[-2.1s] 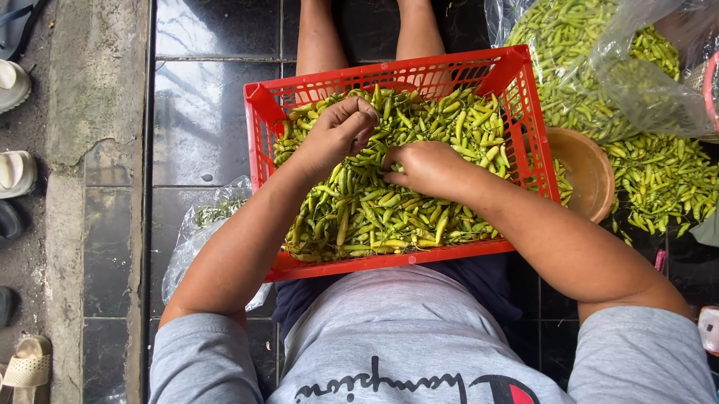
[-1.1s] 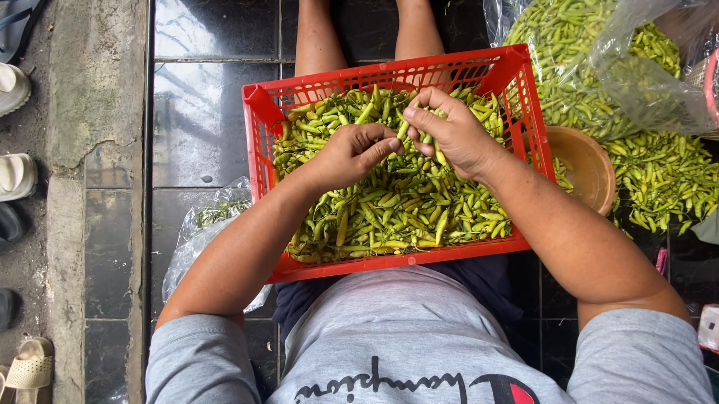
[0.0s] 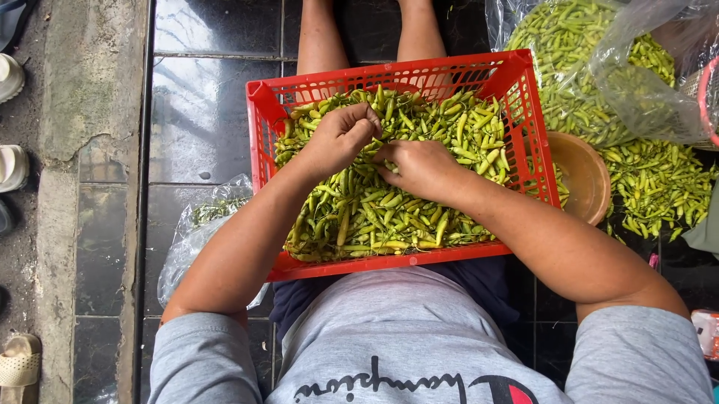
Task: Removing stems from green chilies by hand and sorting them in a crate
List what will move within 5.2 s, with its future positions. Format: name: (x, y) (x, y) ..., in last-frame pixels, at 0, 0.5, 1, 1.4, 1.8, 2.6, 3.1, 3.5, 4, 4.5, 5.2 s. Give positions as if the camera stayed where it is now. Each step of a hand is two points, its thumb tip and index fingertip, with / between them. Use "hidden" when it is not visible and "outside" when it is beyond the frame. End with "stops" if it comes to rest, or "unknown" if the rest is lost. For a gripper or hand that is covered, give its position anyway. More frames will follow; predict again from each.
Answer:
handful of green chilies: (406, 149) (414, 142) (428, 134) (418, 148) (413, 156) (417, 141) (420, 131) (425, 125) (421, 145) (447, 114) (411, 145)
left hand: (369, 124)/(379, 136) (383, 119)/(369, 149) (384, 136)/(384, 155) (387, 150)/(385, 158) (388, 153)/(384, 151) (365, 102)/(367, 119) (385, 125)/(386, 142) (390, 134)/(392, 148) (394, 145)/(386, 154) (368, 118)/(370, 134) (369, 122)/(383, 125)
right hand: (384, 162)/(382, 161) (406, 151)/(401, 147) (418, 145)/(412, 140) (407, 154)/(400, 147) (401, 162)/(406, 163) (383, 152)/(378, 151) (406, 141)/(400, 131) (404, 132)/(402, 119) (404, 141)/(404, 135) (420, 111)/(426, 108) (398, 156)/(396, 152)

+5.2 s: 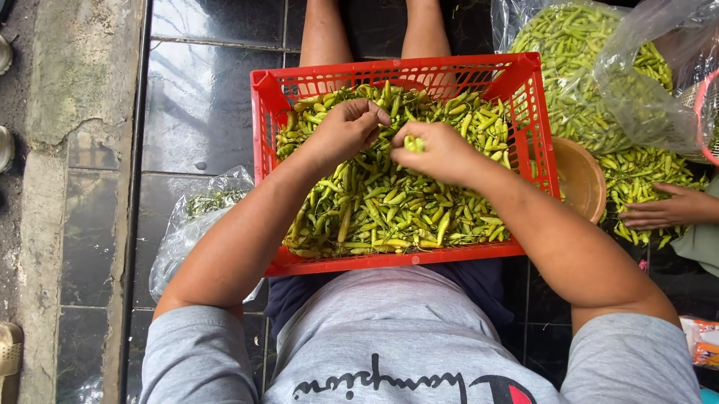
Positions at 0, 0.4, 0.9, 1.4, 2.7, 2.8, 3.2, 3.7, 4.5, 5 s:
handful of green chilies: (415, 144) (436, 135) (432, 124) (456, 115) (431, 138) (432, 137) (434, 134) (441, 129) (434, 127) (465, 118)
left hand: (374, 119)/(387, 122) (403, 145)/(409, 155) (403, 136)/(400, 147) (380, 123)/(386, 131) (400, 112)/(400, 117) (402, 119)/(399, 122) (406, 141)/(402, 139) (394, 114)/(390, 121) (394, 116)/(391, 122) (374, 99)/(373, 105)
right hand: (401, 154)/(399, 150) (415, 128)/(409, 124) (416, 130)/(414, 121) (450, 89)/(447, 88) (413, 118)/(410, 123) (412, 120)/(410, 123) (410, 128)/(414, 126) (427, 102)/(428, 103) (412, 130)/(415, 117) (438, 112)/(442, 101)

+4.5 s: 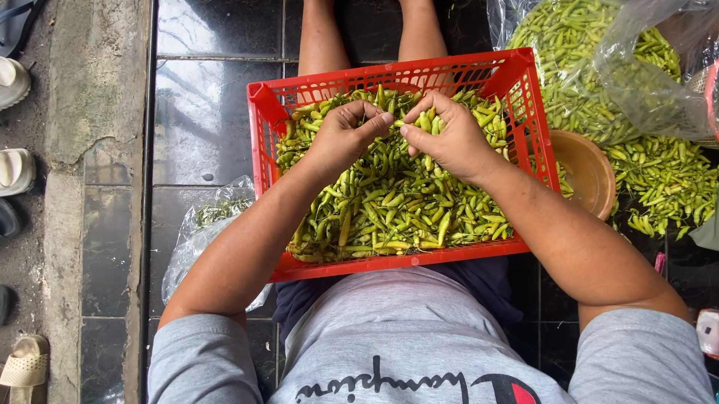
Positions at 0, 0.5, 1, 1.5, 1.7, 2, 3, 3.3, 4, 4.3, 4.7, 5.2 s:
handful of green chilies: (427, 127) (458, 117) (647, 127) hidden hidden hidden hidden hidden hidden hidden hidden hidden
handful of green chilies: hidden hidden hidden hidden hidden hidden hidden hidden hidden (408, 152) (415, 138) (408, 136)
left hand: (386, 118)/(384, 124) (365, 103)/(364, 109) (346, 101)/(353, 104) (344, 103)/(352, 110) (346, 86)/(350, 114) (349, 88)/(355, 116) (358, 89)/(368, 116) (367, 97)/(373, 120) (359, 92)/(357, 118) (393, 129)/(384, 145) (398, 137)/(396, 154) (392, 130)/(394, 149)
right hand: (405, 131)/(407, 118) (430, 112)/(434, 101) (626, 112)/(630, 107) (603, 153)/(604, 143) (603, 108)/(603, 97) (414, 231)/(381, 229) (406, 186)/(377, 188) (423, 169)/(405, 146) (365, 218)/(363, 214) (414, 154)/(411, 150) (424, 141)/(421, 132) (421, 138)/(421, 136)

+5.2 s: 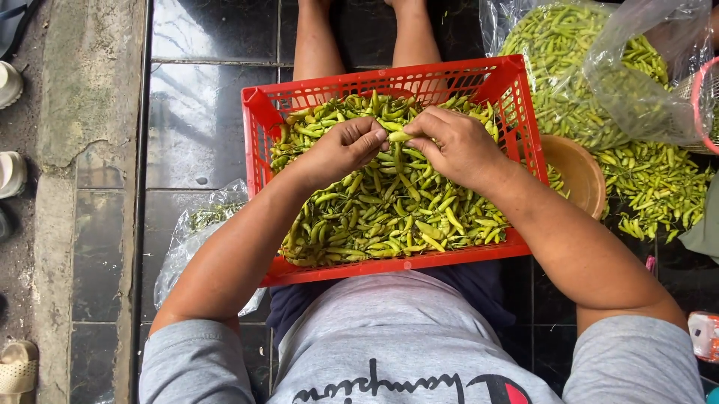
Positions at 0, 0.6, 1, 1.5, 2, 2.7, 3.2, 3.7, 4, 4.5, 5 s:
handful of green chilies: (400, 136) (402, 129) (404, 134) (415, 118) (412, 141) (416, 133) (404, 121) (426, 116) (420, 121) (421, 132) (425, 129)
left hand: (384, 130)/(386, 148) (386, 124)/(390, 143) (390, 137)/(392, 144) (385, 127)/(388, 142) (366, 130)/(373, 130) (400, 153)/(398, 168) (379, 134)/(384, 146) (397, 131)/(399, 151) (399, 143)/(402, 155) (402, 156)/(398, 165) (372, 126)/(381, 135)
right hand: (412, 138)/(412, 136) (409, 133)/(413, 132) (410, 134)/(409, 132) (420, 125)/(413, 114) (409, 145)/(415, 149) (420, 130)/(413, 132) (408, 120)/(408, 110) (419, 122)/(415, 116) (410, 134)/(407, 121) (413, 133)/(406, 133) (409, 142)/(405, 137)

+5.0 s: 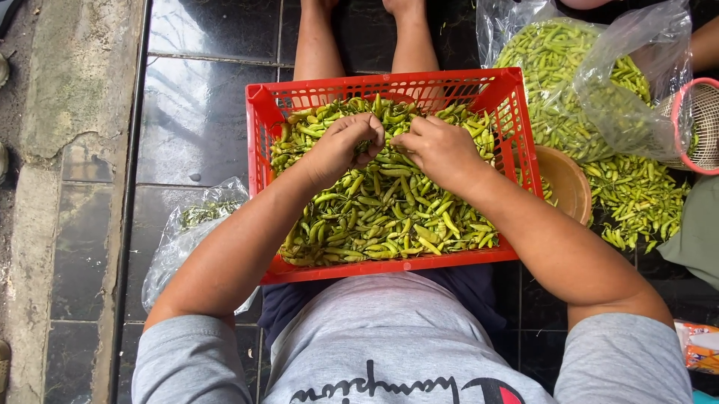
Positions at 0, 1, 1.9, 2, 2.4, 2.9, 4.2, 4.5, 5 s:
handful of green chilies: (424, 137) (433, 131) (418, 158) (411, 170) (430, 139) (415, 152) (425, 155) (422, 160) (420, 160)
left hand: (373, 131)/(382, 140) (393, 146)/(397, 159) (393, 154)/(388, 161) (389, 147)/(385, 154) (373, 127)/(376, 131) (376, 135)/(385, 135) (405, 145)/(392, 155) (400, 162)/(394, 161) (391, 151)/(394, 156)
right hand: (407, 148)/(403, 143) (414, 137)/(412, 130) (415, 151)/(406, 152) (410, 146)/(402, 154) (420, 123)/(414, 122) (406, 148)/(400, 140) (401, 159)/(408, 155) (407, 164)/(413, 157) (409, 164)/(412, 155)

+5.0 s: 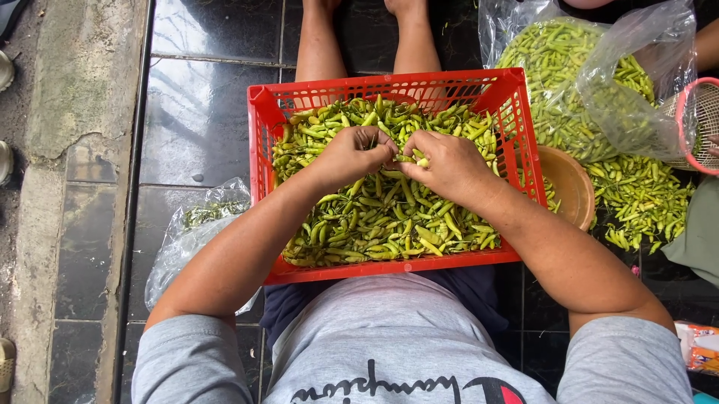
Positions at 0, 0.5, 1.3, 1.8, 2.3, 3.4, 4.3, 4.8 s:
handful of green chilies: (419, 160) (435, 129) (413, 146) (426, 138) (425, 138) (423, 132) (432, 127) (442, 125)
left hand: (390, 151)/(393, 156) (376, 119)/(374, 121) (364, 118)/(376, 116) (403, 150)/(404, 151) (401, 154)/(401, 158) (380, 136)/(391, 141) (401, 144)/(402, 156) (383, 132)/(385, 141)
right hand: (408, 164)/(411, 156) (420, 121)/(423, 128) (402, 153)/(401, 145) (406, 138)/(404, 135) (415, 124)/(413, 133) (411, 134)/(411, 128) (422, 122)/(419, 121) (439, 103)/(433, 111)

